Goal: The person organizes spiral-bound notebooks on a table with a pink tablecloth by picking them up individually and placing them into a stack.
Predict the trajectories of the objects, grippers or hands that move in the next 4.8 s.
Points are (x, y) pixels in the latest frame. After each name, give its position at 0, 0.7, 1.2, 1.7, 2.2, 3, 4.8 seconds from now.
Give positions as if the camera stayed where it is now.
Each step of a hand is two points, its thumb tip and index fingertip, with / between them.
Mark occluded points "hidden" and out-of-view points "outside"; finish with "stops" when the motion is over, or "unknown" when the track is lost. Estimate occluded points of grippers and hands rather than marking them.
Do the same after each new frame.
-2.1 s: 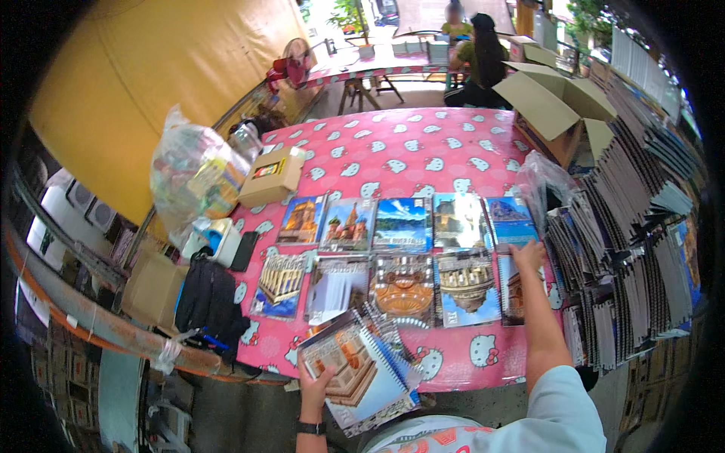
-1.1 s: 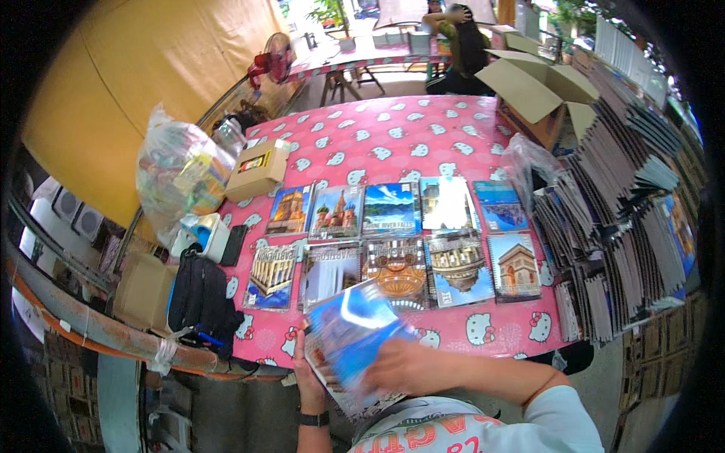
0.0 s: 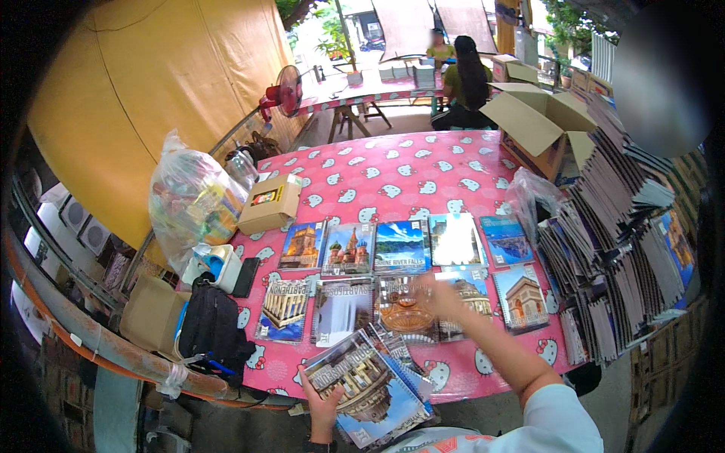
golden castle notebook: (457, 239) (379, 311) (362, 394) (361, 405) hidden hidden hidden
Hagia Sophia notebook: (404, 308) (404, 308) (406, 305) (363, 336) (364, 393) hidden hidden
Rhine River Falls notebook: (402, 246) (402, 246) (402, 246) (402, 246) (400, 243) (370, 390) hidden
Svartifoss waterfall notebook: (343, 309) (343, 309) (343, 309) (343, 309) (343, 309) (349, 309) (379, 387)
left hand: (343, 386)/(304, 367) (309, 385)/(313, 364) (335, 386)/(307, 366) (307, 380)/(307, 364) (345, 387)/(311, 366) (338, 380)/(311, 361) (350, 387)/(318, 365)
right hand: (413, 302)/(407, 288) (417, 314)/(414, 307) (425, 341)/(423, 328) (419, 361)/(412, 360) (388, 272)/(388, 257) (362, 294)/(368, 272) (363, 269)/(363, 261)

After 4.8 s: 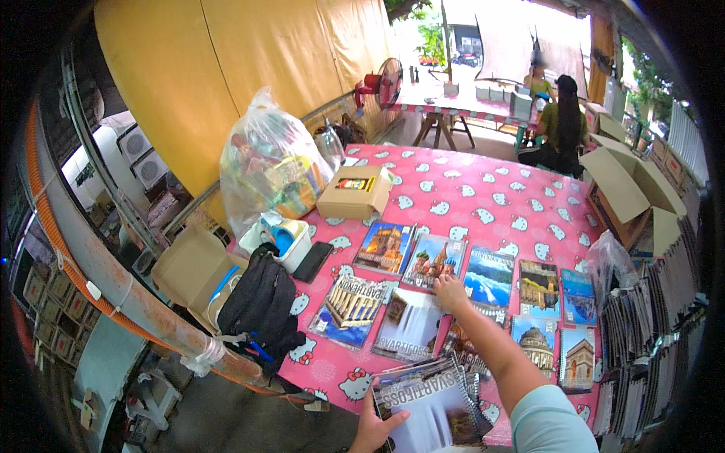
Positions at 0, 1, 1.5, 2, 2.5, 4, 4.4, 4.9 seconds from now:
stack of spiral notebooks: (431, 410) (426, 416) (425, 407) (433, 412) (411, 423) (425, 411) (426, 414) (427, 417)
St. Basil's Cathedral notebook: (435, 262) (421, 425) hidden hidden hidden hidden hidden hidden
Parthenon notebook: (349, 309) (356, 298) (424, 410) (437, 411) (453, 388) hidden hidden hidden
orange tower notebook: (384, 247) (384, 247) (384, 247) (391, 249) (399, 426) hidden hidden hidden
Arc de Triomphe notebook: (578, 359) (578, 359) (578, 359) (578, 359) (578, 359) (446, 430) (445, 431) (463, 427)
left hand: (407, 411)/(376, 379) (403, 403)/(387, 377) (397, 407)/(381, 381) (416, 410)/(388, 380) (345, 395)/(380, 382) (335, 390)/(367, 373) (355, 433)/(358, 407) (387, 387)/(384, 378)
right hand: (437, 288)/(439, 280) (370, 312)/(366, 307) (431, 335)/(417, 334) (404, 260)/(405, 258) (470, 450)/(456, 444) outside/(403, 432) (563, 315)/(571, 311) (572, 322)/(593, 314)

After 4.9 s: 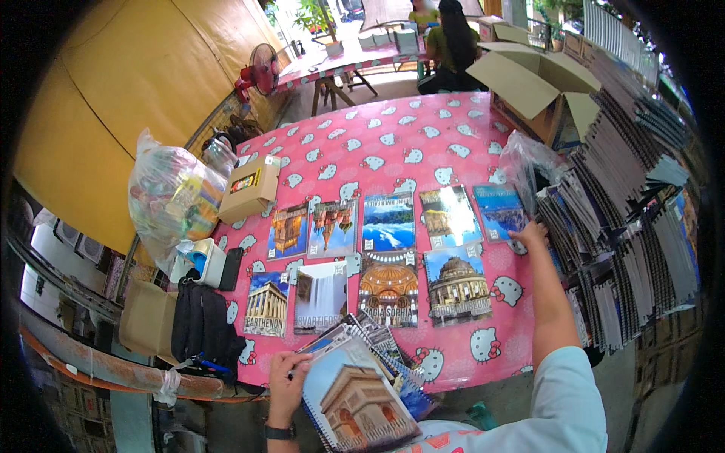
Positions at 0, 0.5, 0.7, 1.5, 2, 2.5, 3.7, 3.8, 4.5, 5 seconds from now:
stack of spiral notebooks: (358, 385) (361, 389) (354, 394) (356, 395) (356, 385) (358, 388) (358, 389) (361, 388) (512, 337) (538, 323)
blue Ibiza coast notebook: (501, 212) (459, 258) (349, 397) (352, 401) hidden hidden hidden hidden hidden hidden
domed building notebook: (458, 284) (458, 284) (458, 284) (459, 269) (360, 385) (362, 386) hidden hidden hidden hidden
golden castle notebook: (450, 216) (450, 216) (450, 216) (450, 216) (445, 216) (445, 231) (347, 387) (352, 387) (515, 333) (550, 312)
left hand: (305, 367)/(302, 359) (295, 363)/(300, 353) (282, 361)/(293, 345) (263, 366)/(270, 344) (317, 376)/(290, 352) (312, 376)/(297, 347) (313, 369)/(337, 371) (316, 367)/(341, 370) (459, 333)/(477, 334) (476, 312)/(483, 308)
right hand: (510, 237)/(533, 221) (500, 305)/(493, 294) (434, 373)/(432, 363) (468, 298)/(469, 275) (437, 241)/(448, 223) (475, 256)/(472, 242) (407, 370)/(394, 377) (410, 372)/(397, 376) (548, 329)/(535, 327) (567, 338)/(556, 336)

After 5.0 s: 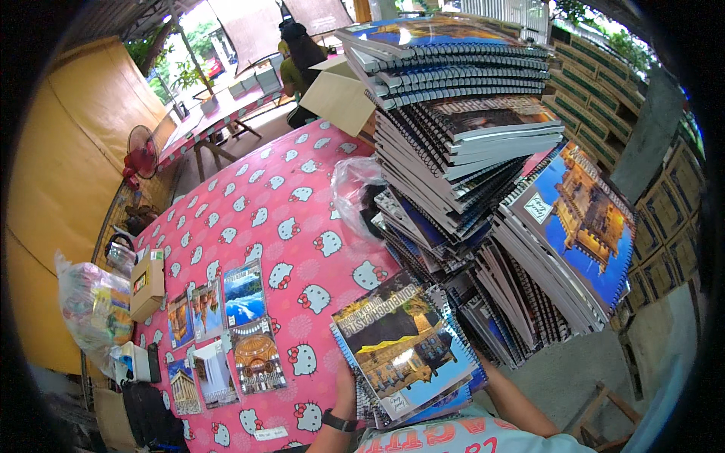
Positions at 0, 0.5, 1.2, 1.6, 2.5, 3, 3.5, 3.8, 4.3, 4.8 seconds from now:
stack of spiral notebooks: (408, 353) (418, 351) (385, 366) stops
golden castle notebook: (403, 348) (424, 347) (393, 366) stops
Hagia Sophia notebook: (257, 357) (257, 357) (253, 358) (243, 362) (209, 380) (209, 380) (209, 380) (209, 380) (209, 380) hidden
Rhine River Falls notebook: (244, 293) (244, 293) (244, 293) (245, 295) (255, 365) (255, 365) (255, 365) (255, 365) (255, 365) (277, 368)
St. Basil's Cathedral notebook: (206, 310) (206, 310) (206, 310) (206, 310) (202, 311) (204, 349) (221, 392) stops
orange tower notebook: (180, 320) (180, 320) (180, 320) (180, 320) (180, 320) (180, 320) (179, 318) (178, 313) (207, 382) (206, 383)
left hand: (336, 359)/(350, 349) (401, 364)/(357, 319) (247, 373)/(243, 361) (267, 358)/(241, 339) (239, 367)/(214, 358) (192, 381)/(178, 381) (197, 388)/(187, 389) stops
right hand: (459, 353)/(451, 350) (456, 405)/(452, 402) (284, 342)/(294, 329) (276, 292)/(292, 279) (236, 315)/(248, 295) (235, 353)/(239, 351) (197, 326)/(206, 312) (189, 313)/(193, 303) (218, 376)/(222, 362) (294, 359)/(314, 341)

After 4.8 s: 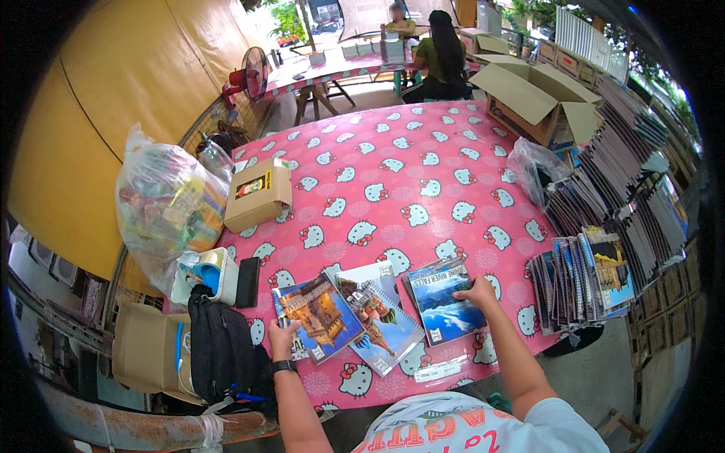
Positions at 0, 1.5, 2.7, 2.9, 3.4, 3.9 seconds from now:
orange tower notebook: (321, 318) (374, 313) (612, 270) (608, 270) (617, 270) (617, 270)
left hand: (299, 322)/(288, 320) (355, 304)/(329, 299) (597, 265)/(574, 255) (588, 266)/(562, 252) (516, 295)/(501, 284) (575, 360)/(583, 345)
right hand: (455, 297)/(474, 283) (389, 301)/(393, 290) (620, 263)/(628, 247) (620, 275)/(627, 255) (630, 316)/(629, 311) (619, 336)/(618, 328)

